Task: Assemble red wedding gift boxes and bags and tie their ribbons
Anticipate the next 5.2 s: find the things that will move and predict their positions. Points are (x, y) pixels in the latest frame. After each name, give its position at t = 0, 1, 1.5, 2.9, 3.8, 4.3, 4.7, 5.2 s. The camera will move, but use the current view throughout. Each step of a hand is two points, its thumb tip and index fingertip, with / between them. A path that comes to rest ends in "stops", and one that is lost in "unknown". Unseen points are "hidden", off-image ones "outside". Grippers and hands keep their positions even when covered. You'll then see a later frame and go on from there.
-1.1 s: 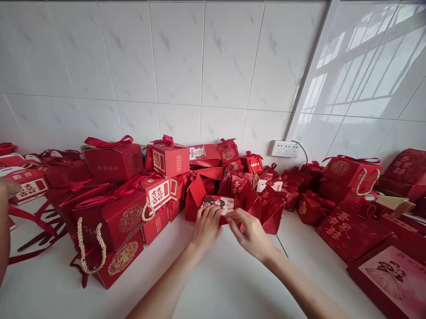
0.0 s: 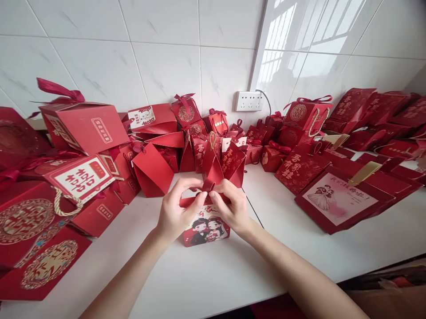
red gift box with cartoon bride and groom: (206, 222) (199, 229) (201, 231) stops
left hand: (203, 193)/(199, 184) (191, 205)/(204, 191) (196, 205)/(208, 189) stops
right hand: (213, 190)/(211, 200) (206, 206)/(206, 208) (210, 196)/(215, 208) (208, 204)/(208, 199) (208, 204)/(208, 203) stops

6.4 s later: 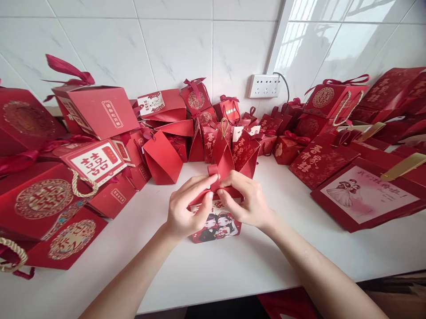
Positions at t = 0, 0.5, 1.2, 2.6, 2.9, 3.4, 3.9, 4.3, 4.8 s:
red gift box with cartoon bride and groom: (216, 220) (216, 220) (216, 220) (216, 220) (226, 185) (231, 177) (223, 174) (219, 169) (227, 175)
left hand: (208, 191)/(221, 177) (208, 190)/(221, 176) (209, 192)/(220, 176) (210, 192)/(211, 165) (215, 197)/(196, 155) (218, 196)/(198, 164) (216, 193)/(197, 162) (187, 166)/(201, 162) (188, 183)/(214, 173)
right hand: (221, 190)/(221, 196) (221, 189)/(221, 196) (224, 193)/(223, 197) (223, 191)/(223, 197) (252, 161)/(252, 167) (261, 158)/(259, 151) (263, 153)/(262, 149) (247, 152)/(235, 157) (255, 147)/(241, 157)

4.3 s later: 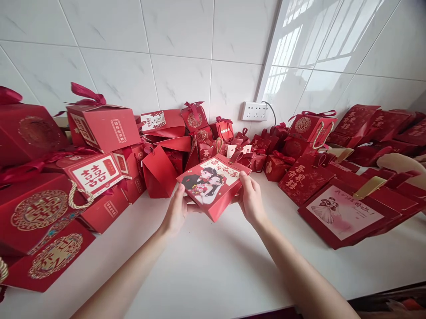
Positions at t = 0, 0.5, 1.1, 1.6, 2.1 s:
red gift box with cartoon bride and groom: (213, 184) (221, 190) (227, 211) (222, 207) (224, 208)
left hand: (185, 181)/(197, 177) (185, 197)/(209, 188) (211, 233)/(218, 216) (208, 222)/(208, 207) (209, 225)/(212, 209)
right hand: (239, 170)/(229, 174) (246, 166)/(234, 174) (252, 181)/(247, 194) (235, 177)/(237, 186) (234, 177)/(238, 186)

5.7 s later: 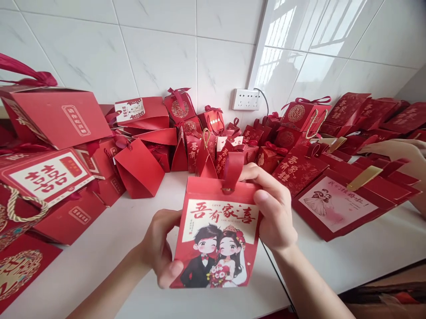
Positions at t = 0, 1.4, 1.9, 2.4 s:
red gift box with cartoon bride and groom: (217, 235) (216, 203) (215, 196) (206, 198)
left hand: (190, 270)/(193, 240) (197, 218)/(194, 196) (201, 222)/(175, 187) (172, 200)/(195, 191)
right hand: (246, 190)/(233, 190) (242, 169)/(241, 172) (245, 171)/(249, 165) (229, 161)/(223, 165)

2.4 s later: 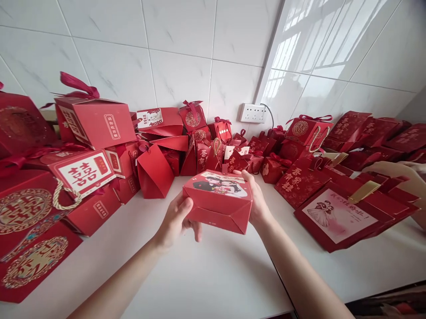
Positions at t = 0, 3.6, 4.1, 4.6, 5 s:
plain red triangular gift box with ribbon loop: (154, 172) (154, 172) (154, 172) (159, 176) (201, 211)
left hand: (194, 197)/(208, 192) (264, 278)/(278, 267) (189, 195)/(188, 182) (155, 178)/(146, 174) (186, 205)/(191, 200)

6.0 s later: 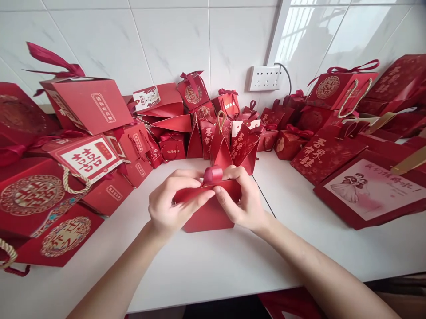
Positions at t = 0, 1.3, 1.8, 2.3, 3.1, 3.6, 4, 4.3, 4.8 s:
plain red triangular gift box with ribbon loop: (208, 206) (204, 210) (204, 211) (207, 212) (209, 215) stops
left hand: (210, 189)/(203, 188) (197, 182)/(202, 183) (198, 185)/(206, 181) (201, 185)/(211, 174) (203, 186)/(210, 177) (203, 187)/(207, 188) (203, 187)/(213, 174) stops
right hand: (217, 188)/(219, 188) (216, 192)/(206, 195) (213, 191)/(213, 187) (217, 184)/(218, 190) stops

